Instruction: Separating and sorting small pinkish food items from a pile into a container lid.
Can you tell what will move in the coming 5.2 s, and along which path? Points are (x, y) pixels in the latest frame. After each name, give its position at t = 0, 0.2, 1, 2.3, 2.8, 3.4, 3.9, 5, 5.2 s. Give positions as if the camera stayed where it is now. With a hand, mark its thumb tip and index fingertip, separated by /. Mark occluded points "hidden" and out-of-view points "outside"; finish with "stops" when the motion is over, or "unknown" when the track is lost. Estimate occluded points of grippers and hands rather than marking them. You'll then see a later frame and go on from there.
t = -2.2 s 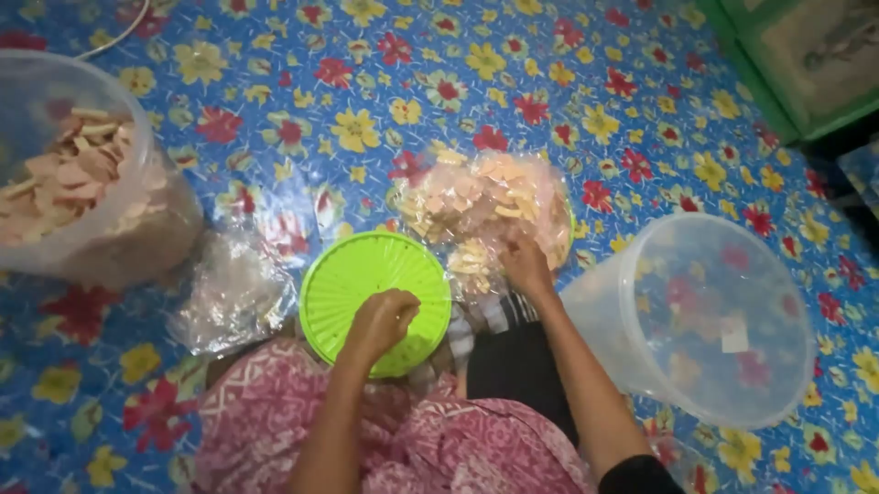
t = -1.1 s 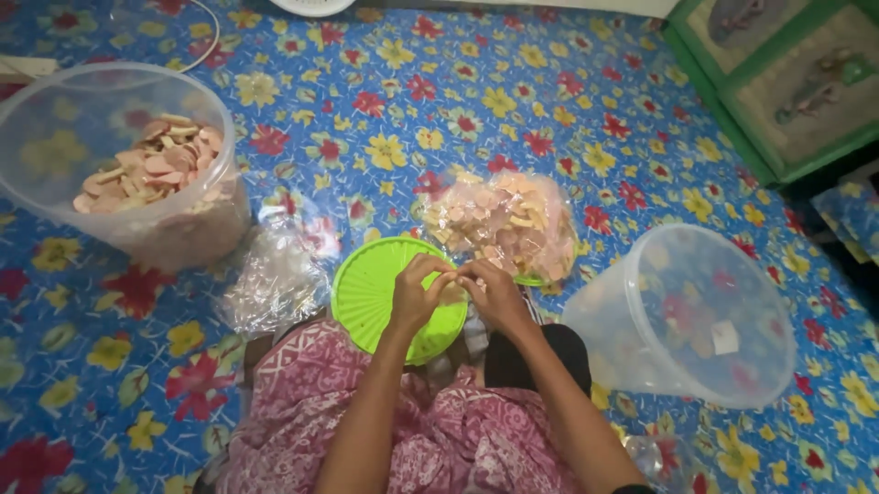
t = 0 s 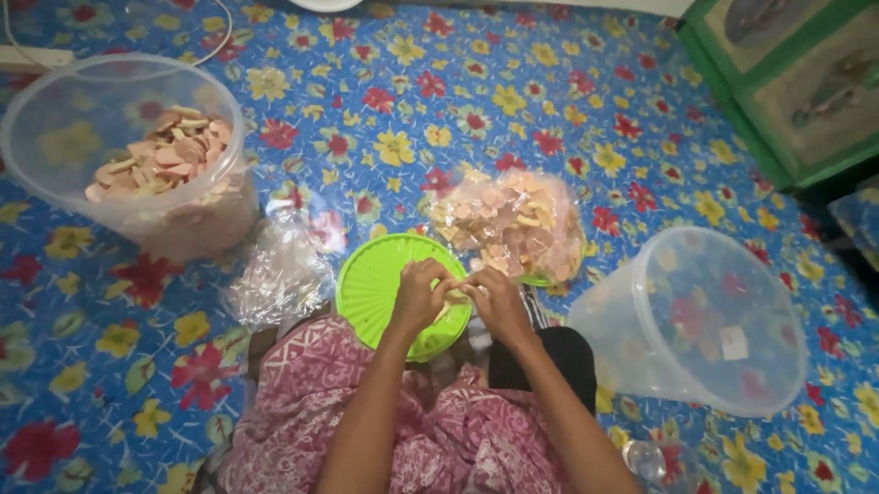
small clear packet of crackers: (455, 292) (453, 292) (531, 252) hidden hidden hidden hidden hidden hidden
small clear packet of yellowish crackers: hidden hidden (440, 303) (471, 286) (448, 284) (441, 276) (450, 286) (696, 282) hidden
left hand: (459, 283)/(452, 282) (457, 279)/(449, 279) (435, 299)/(427, 283) (464, 302)/(463, 262) (450, 268)/(450, 268) (434, 259)/(433, 265) (448, 271)/(443, 276) (421, 266)/(427, 263) (419, 269)/(425, 262)
right hand: (463, 289)/(462, 284) (467, 287)/(469, 284) (570, 257)/(572, 254) (482, 269)/(479, 261) (453, 272)/(452, 267) (461, 273)/(460, 270) (452, 280)/(453, 276) (733, 292)/(730, 287) (694, 300)/(686, 287)

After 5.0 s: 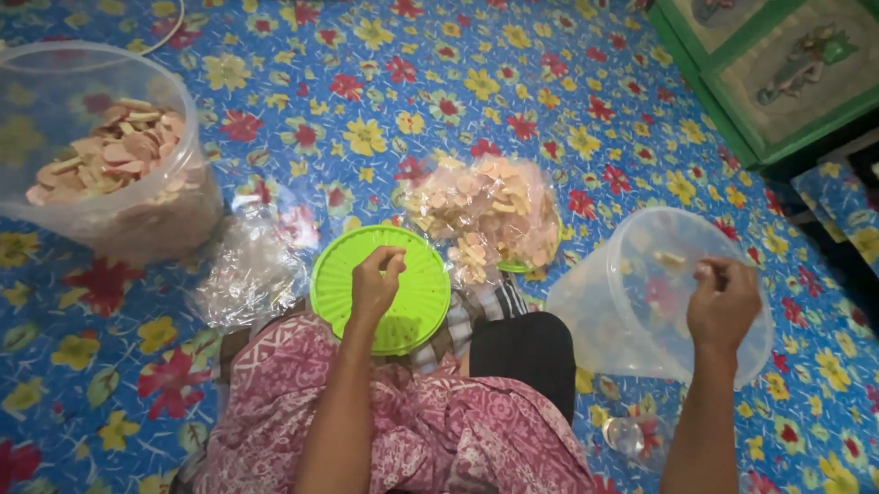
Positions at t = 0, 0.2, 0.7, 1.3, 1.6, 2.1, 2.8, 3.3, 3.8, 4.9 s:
small clear packet of pink and yellow crackers: hidden hidden hidden (436, 265) (421, 272) (423, 282) (422, 277) (421, 269) (588, 235) hidden
left hand: (398, 257)/(404, 253) (396, 259)/(403, 253) (398, 262)/(402, 251) (414, 255)/(411, 241) (413, 256)/(411, 253) (422, 263)/(418, 264) (420, 262)/(419, 264) (411, 256)/(411, 256) (387, 244)/(393, 238) (398, 264)/(401, 254)
right hand: (705, 269)/(703, 264) (668, 279)/(661, 265) (498, 271)/(504, 263) (453, 254)/(451, 254) (432, 263)/(432, 257) (432, 272)/(433, 269) (429, 272)/(427, 269) (439, 265)/(440, 265) (629, 239)/(629, 237) (501, 295)/(502, 282)

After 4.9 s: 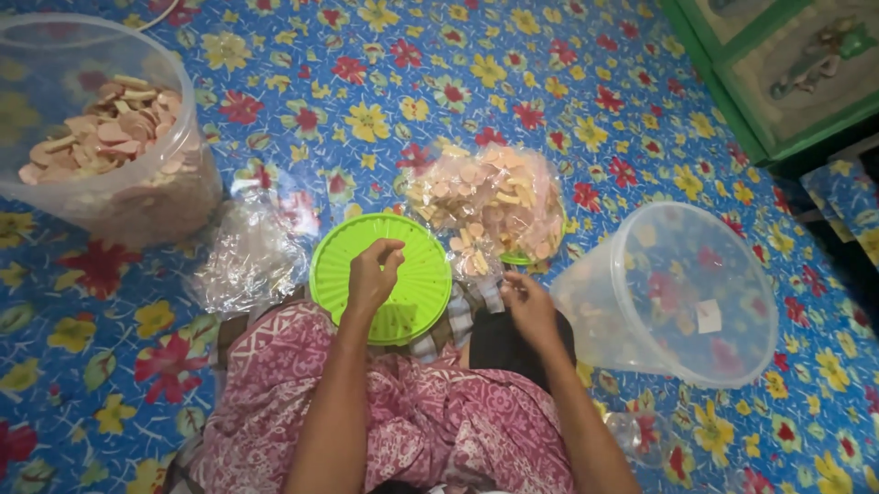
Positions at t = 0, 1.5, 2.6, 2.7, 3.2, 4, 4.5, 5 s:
small clear packet of yellowish crackers: (474, 252) (475, 243) (435, 281) (435, 281) (423, 270) (430, 277) (679, 251) hidden
left hand: (400, 253)/(403, 244) (414, 248)/(412, 238) (441, 265)/(437, 265) (439, 265)/(435, 265) (424, 254)/(423, 256) (422, 250)/(424, 260) (394, 246)/(402, 242) (395, 248)/(402, 244)
right hand: (503, 288)/(505, 275) (499, 255)/(502, 250) (451, 281)/(452, 280) (452, 281)/(453, 280) (438, 277)/(439, 266) (454, 278)/(457, 278) (713, 273)/(718, 258) (681, 270)/(701, 254)

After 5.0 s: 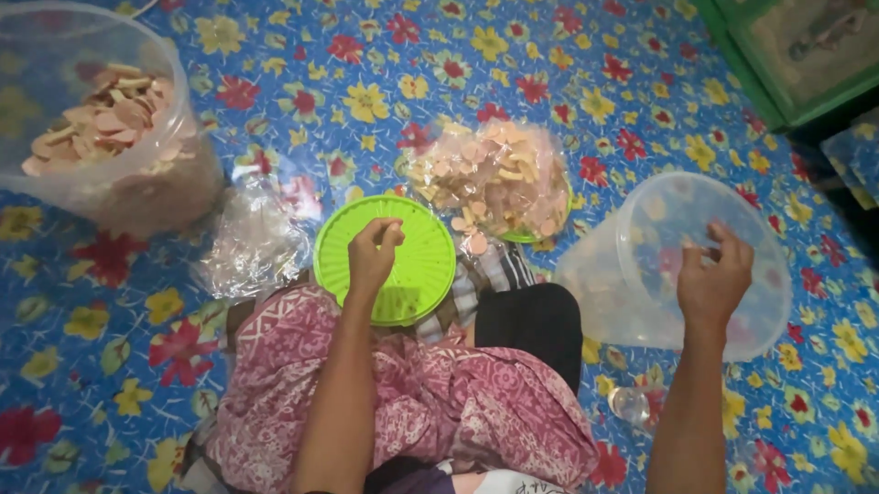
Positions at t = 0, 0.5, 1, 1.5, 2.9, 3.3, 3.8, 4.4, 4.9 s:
small clear packet of pink crackers: (475, 242) (475, 242) (475, 241) (445, 238) (426, 250) (422, 243) (512, 220) hidden hidden
left hand: (395, 227)/(403, 224) (398, 222)/(402, 218) (406, 227)/(407, 221) (442, 243)/(442, 223) (435, 242)/(433, 243) (423, 232)/(420, 236) (377, 213)/(388, 216) (385, 224)/(393, 227) (387, 217)/(393, 220)
right hand: (690, 241)/(711, 223) (498, 263)/(505, 262) (489, 257)/(495, 257) (464, 248)/(458, 243) (440, 255)/(440, 252) (450, 252)/(452, 252) (559, 230)/(556, 231) (686, 270)/(694, 254) (461, 249)/(459, 241)

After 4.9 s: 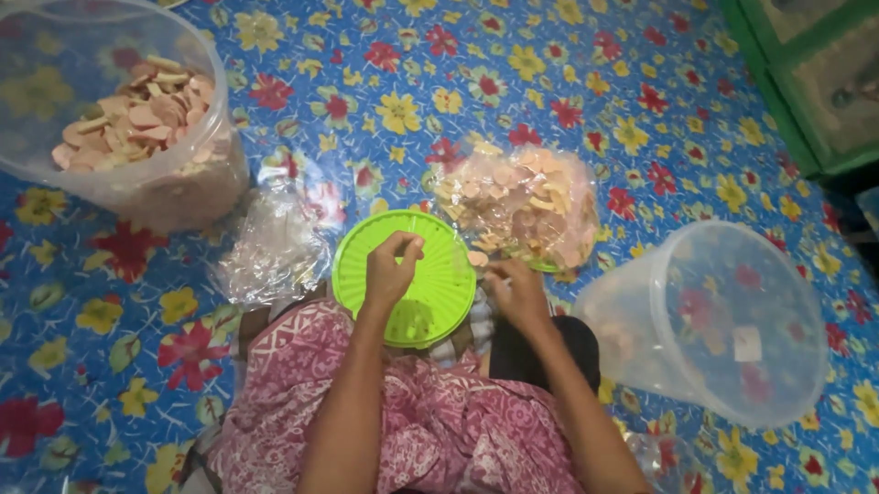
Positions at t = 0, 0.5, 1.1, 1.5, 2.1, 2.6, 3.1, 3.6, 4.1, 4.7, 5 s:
small clear packet with a pink cracker: (475, 258) (467, 257) (457, 290) (464, 294) (457, 287) (449, 273) (502, 265) hidden hidden hidden hidden
left hand: (419, 238)/(424, 241) (429, 243)/(427, 241) (458, 273)/(457, 267) (467, 273)/(463, 272) (459, 275)/(455, 273) (450, 259)/(449, 261) (429, 246)/(435, 245) (433, 261)/(437, 261) (434, 267)/(439, 261) stops
right hand: (488, 276)/(487, 267) (474, 263)/(475, 258) (470, 279)/(469, 272) (480, 289)/(480, 288) (470, 291)/(469, 281) (469, 276)/(470, 276) (528, 274)/(526, 276) (763, 321)/(752, 303) (669, 271)/(672, 257) (567, 193)/(566, 192) (564, 188)/(564, 187)

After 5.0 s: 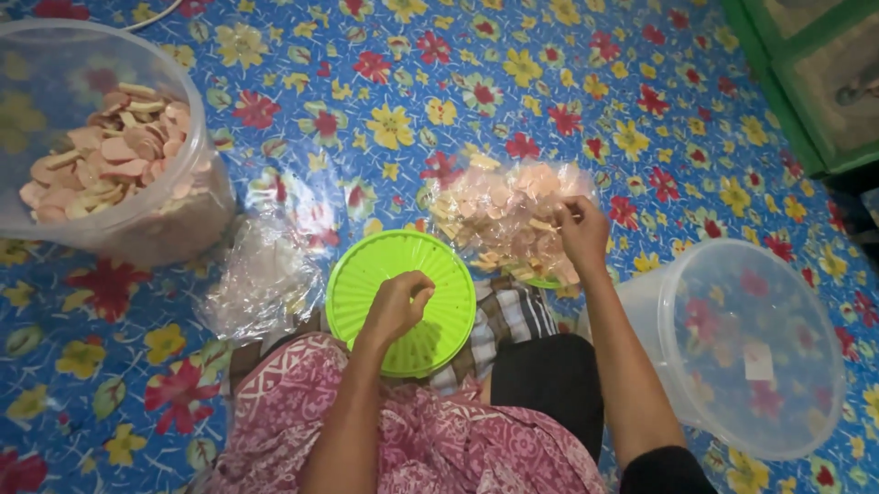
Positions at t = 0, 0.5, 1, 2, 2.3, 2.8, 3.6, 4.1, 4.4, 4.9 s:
small clear packet of pink crackers: (549, 231) (474, 289) (462, 320) (451, 309) (446, 305) (515, 291) hidden hidden hidden hidden
small clear packet of crackers: hidden hidden hidden hidden hidden hidden hidden hidden (509, 224) (479, 231)
left hand: (430, 294)/(434, 288) (454, 296)/(449, 266) (471, 310)/(470, 307) (462, 297)/(462, 296) (452, 285)/(450, 287) (436, 277)/(443, 270) (437, 289)/(441, 286) (436, 279)/(438, 272) (436, 274)/(435, 268) (434, 274)/(431, 264)
right hand: (560, 206)/(560, 204) (503, 296)/(500, 289) (474, 320)/(469, 314) (464, 308)/(461, 304) (467, 307)/(469, 308) (545, 311)/(544, 311) (751, 335)/(752, 322) (536, 235)/(532, 222) (521, 209)/(520, 213) (497, 236)/(492, 224)

